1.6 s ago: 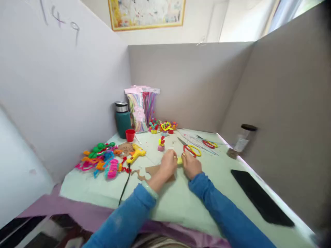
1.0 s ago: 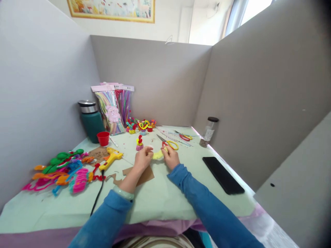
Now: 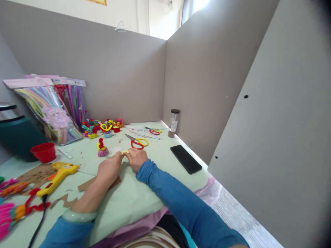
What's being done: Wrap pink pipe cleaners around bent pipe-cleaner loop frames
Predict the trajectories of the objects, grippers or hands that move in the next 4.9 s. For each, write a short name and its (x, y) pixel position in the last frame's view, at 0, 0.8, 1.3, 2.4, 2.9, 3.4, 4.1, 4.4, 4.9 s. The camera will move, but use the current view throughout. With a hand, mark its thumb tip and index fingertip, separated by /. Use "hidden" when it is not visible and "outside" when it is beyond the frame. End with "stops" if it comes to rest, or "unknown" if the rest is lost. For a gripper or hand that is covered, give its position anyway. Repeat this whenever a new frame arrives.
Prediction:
left hand: (123, 157)/(121, 157) (125, 157)/(123, 160) (123, 155)/(122, 161) (124, 157)/(126, 157) (121, 154)/(123, 154) (123, 153)/(124, 157) (122, 159)/(123, 159) (127, 160)/(128, 159) (129, 161)/(129, 162)

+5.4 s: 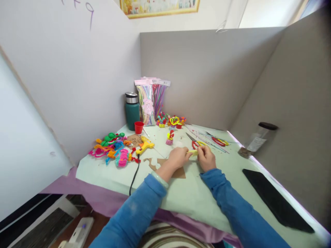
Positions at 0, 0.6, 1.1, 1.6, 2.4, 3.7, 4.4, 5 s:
left hand: (192, 153)/(187, 153) (194, 153)/(190, 154) (192, 151)/(190, 156) (190, 149)/(188, 153) (193, 149)/(191, 153) (193, 155)/(190, 156) (194, 155)/(191, 159) (191, 152)/(189, 155)
right hand: (198, 148)/(198, 151) (199, 148)/(199, 152) (204, 148)/(203, 150) (203, 147)/(202, 150) (206, 145)/(204, 151) (193, 151)/(195, 148) stops

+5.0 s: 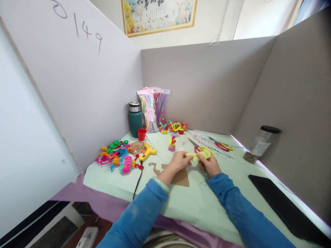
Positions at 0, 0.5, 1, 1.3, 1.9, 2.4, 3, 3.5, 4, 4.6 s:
pale yellow woven pipe-cleaner strip: (198, 156) (198, 154) (195, 156) (195, 157) (191, 156) (136, 148) stops
pink woven pipe-cleaner strip: (127, 165) (127, 165) (127, 165) (127, 165) (120, 167) (115, 168) (118, 166) (114, 163) (145, 167) (189, 167)
teal woven pipe-cleaner piece: (122, 166) (122, 166) (122, 166) (122, 166) (117, 165) (113, 164) (113, 162) (113, 159) (144, 162) (188, 163)
red twisted pipe cleaner: (138, 163) (138, 163) (138, 163) (138, 163) (138, 163) (107, 159) (115, 156) (117, 148) (149, 151) (192, 153)
left hand: (193, 157)/(191, 161) (193, 154)/(192, 161) (194, 156)/(192, 161) (193, 157)/(190, 162) (124, 163)/(124, 157) (111, 163)/(110, 156) (119, 164)/(116, 159) (117, 162)/(115, 149) (150, 166)/(145, 152) (193, 170)/(185, 153)
right hand: (197, 154)/(198, 158) (200, 151)/(200, 159) (200, 152)/(199, 159) (201, 152)/(197, 154) (200, 151)/(197, 153) (137, 153)/(141, 147) (120, 170)/(124, 163) (121, 166)/(122, 159) (155, 170)/(150, 164) (198, 166)/(193, 161)

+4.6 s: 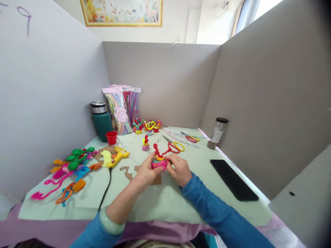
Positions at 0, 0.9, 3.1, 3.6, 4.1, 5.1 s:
pink woven pipe-cleaner strip: (159, 165) (149, 170) hidden (165, 171) (169, 159) (177, 151)
teal woven pipe-cleaner piece: (159, 161) (156, 163) hidden (161, 159) (163, 144) (171, 161)
red twisted pipe cleaner: (162, 151) (151, 156) (157, 167) (126, 163) (99, 160) (99, 160)
left hand: (163, 167)/(157, 152) (152, 174)/(152, 158) (153, 160)/(156, 156) (131, 145)/(132, 140) (162, 147)/(162, 147) (179, 152)/(176, 153)
right hand: (168, 162)/(163, 159) (167, 162)/(165, 150) unknown

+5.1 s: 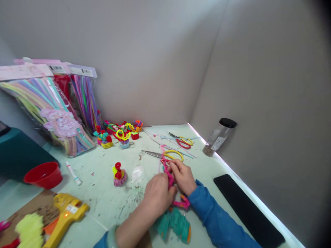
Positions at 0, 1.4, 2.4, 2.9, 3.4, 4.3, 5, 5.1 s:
pink woven pipe-cleaner strip: (171, 180) (152, 174) (158, 173) (162, 166) (162, 165) (159, 167) (158, 168) (160, 165)
left hand: (174, 183)/(170, 182) (158, 175)/(155, 175) (164, 188)/(161, 186) (162, 182)/(159, 192) (160, 183)/(158, 184) (155, 173)/(157, 182) (157, 177)/(158, 185) (154, 175)/(155, 182)
right hand: (172, 162)/(168, 163) (158, 159)/(160, 164) (160, 158)/(162, 171) (165, 155)/(166, 164) (168, 153)/(167, 160) (156, 162)/(158, 175) (163, 155)/(160, 162) (163, 154)/(161, 159)

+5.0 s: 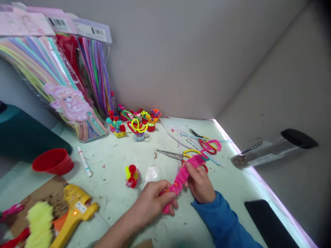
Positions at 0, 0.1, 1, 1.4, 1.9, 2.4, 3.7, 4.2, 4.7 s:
pink woven pipe-cleaner strip: (180, 179) (183, 177) (180, 181) (178, 179) (180, 180) (178, 185) (164, 198) (170, 194) outside
left hand: (180, 193)/(178, 202) (176, 190)/(175, 196) (167, 189)/(166, 179) (171, 190)/(167, 181) (175, 190)/(175, 195) (182, 195)/(184, 204) (177, 188)/(175, 200) (177, 193)/(176, 208) outside
right hand: (187, 164)/(182, 171) (189, 164)/(184, 168) (197, 172)/(187, 165) (187, 177)/(180, 163) (188, 171)/(185, 169) (190, 163)/(187, 168) (182, 181)/(175, 179) (180, 187)/(177, 189) (152, 192)/(147, 178)

